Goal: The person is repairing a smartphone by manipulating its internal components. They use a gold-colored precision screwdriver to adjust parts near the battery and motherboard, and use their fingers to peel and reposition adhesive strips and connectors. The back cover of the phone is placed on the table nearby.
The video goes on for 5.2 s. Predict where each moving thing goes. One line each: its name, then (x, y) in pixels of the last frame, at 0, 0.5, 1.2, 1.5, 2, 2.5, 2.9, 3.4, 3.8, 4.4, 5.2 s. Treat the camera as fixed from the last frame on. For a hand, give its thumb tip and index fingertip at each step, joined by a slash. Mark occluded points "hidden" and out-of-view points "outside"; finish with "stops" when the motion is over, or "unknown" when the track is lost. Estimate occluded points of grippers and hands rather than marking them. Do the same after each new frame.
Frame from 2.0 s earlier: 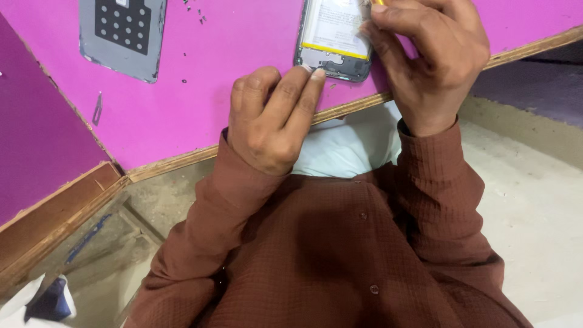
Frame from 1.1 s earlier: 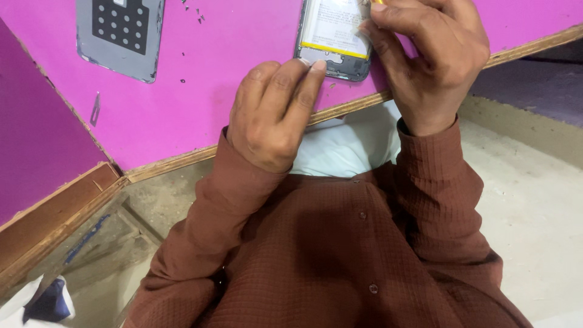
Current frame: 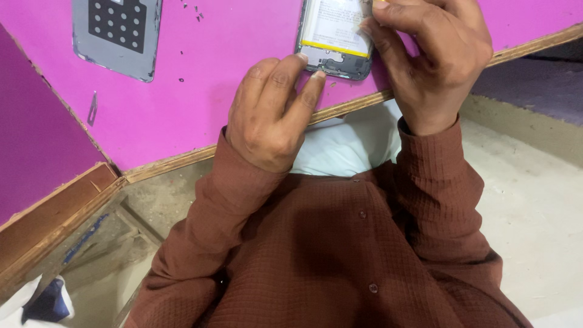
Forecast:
left hand: (301, 92)/(317, 68) (282, 91)/(301, 74) (306, 94)/(300, 86) (194, 47)/(190, 33) (194, 26)/(190, 1) (183, 23)/outside (186, 15)/(190, 8) (237, 33)/(231, 34) (296, 51)/(286, 29) (332, 74)/(363, 45) (330, 88)/(342, 54)

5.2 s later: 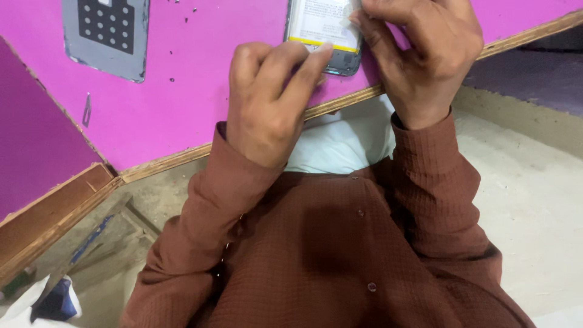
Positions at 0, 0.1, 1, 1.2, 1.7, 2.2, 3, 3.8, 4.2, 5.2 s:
left hand: (316, 85)/(324, 50) (311, 83)/(325, 56) (313, 70)/(316, 69) (320, 79)/(318, 66) (318, 77)/(322, 64) (314, 80)/(307, 58) (320, 75)/(306, 69) (313, 81)/(310, 64) (302, 90)/(311, 62) (188, 14)/(177, 2)

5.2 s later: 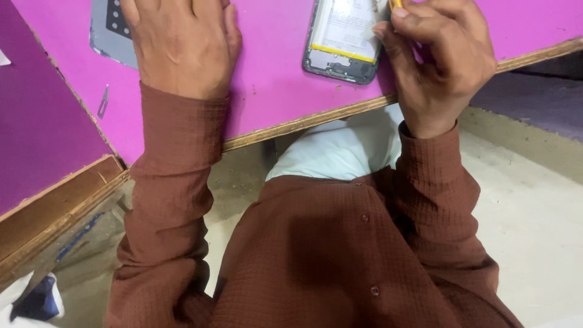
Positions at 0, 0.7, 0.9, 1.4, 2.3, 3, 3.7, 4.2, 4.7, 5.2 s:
opened smartphone with exposed battery: (346, 31) (346, 31) (346, 31) (346, 31) (346, 31) (346, 31) (331, 4) (341, 4) (351, 1) (351, 3)
gold precision screwdriver: (396, 4) (395, 6) (408, 3) outside outside stops
left hand: (218, 10)/outside (328, 60)/(338, 32) (312, 44)/(324, 20) (329, 46)/outside (334, 53)/outside (272, 43)/(250, 6) (281, 42)/(269, 13) (321, 68)/(321, 20) (326, 76)/(343, 36) (322, 75)/(346, 35)
right hand: (382, 23)/(398, 17) (382, 25)/(398, 16) (392, 21)/(406, 16) (413, 17)/(443, 10) (342, 56)/(348, 47) (352, 70)/(361, 63) (345, 66)/(351, 48) (365, 57)/(377, 47) (348, 85)/(359, 59) (352, 87)/(357, 63)

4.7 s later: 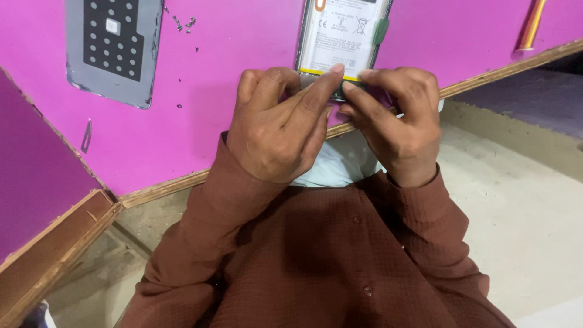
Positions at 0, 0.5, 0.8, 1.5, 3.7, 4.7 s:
opened smartphone with exposed battery: (342, 35) (341, 36) (343, 37) (338, 39) (328, 38) (323, 45)
left hand: (318, 106)/(334, 71) (314, 105)/(337, 71) (306, 101)/(332, 63) (325, 109)/(347, 79) (159, 20)/(153, 20) (162, 25)/(157, 37)
right hand: (340, 109)/(350, 85) (344, 109)/(348, 89) (341, 107)/(348, 87) (345, 102)/(351, 89) (344, 105)/(355, 92) (349, 99)/(358, 81)

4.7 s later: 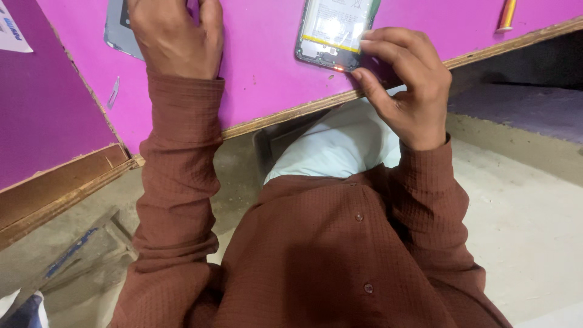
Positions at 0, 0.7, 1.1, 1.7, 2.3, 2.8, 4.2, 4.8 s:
opened smartphone with exposed battery: (337, 18) (335, 20) outside outside (339, 18) (337, 16) stops
left hand: outside/(195, 4) outside/(174, 8) outside outside (334, 90)/(336, 62) (332, 85)/(334, 60) (323, 95)/(339, 71) (323, 93)/(332, 68)
right hand: (359, 69)/(368, 49) (348, 78)/(365, 57) (346, 83)/(357, 63) (338, 107)/(343, 69) (338, 89)/(353, 65) (342, 86)/(352, 72) (344, 83)/(351, 73) (346, 81)/(352, 73)

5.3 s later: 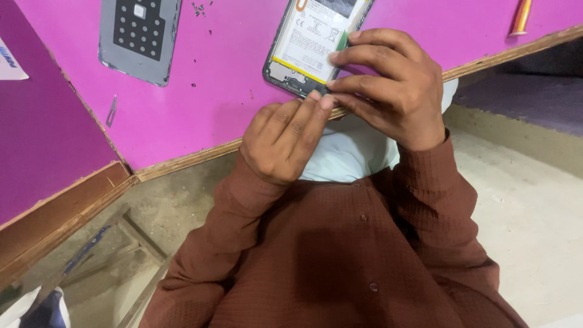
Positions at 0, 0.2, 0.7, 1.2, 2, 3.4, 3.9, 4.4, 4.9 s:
left hand: (314, 116)/(325, 94) (303, 102)/(293, 81) unknown
right hand: (336, 93)/(340, 85) (335, 94)/(337, 84) (333, 93)/(336, 82) (332, 93)/(335, 81) (336, 93)/(342, 79) (333, 91)/(343, 80) (341, 88)/(348, 75) (327, 112)/(335, 91) (327, 111)/(334, 85)

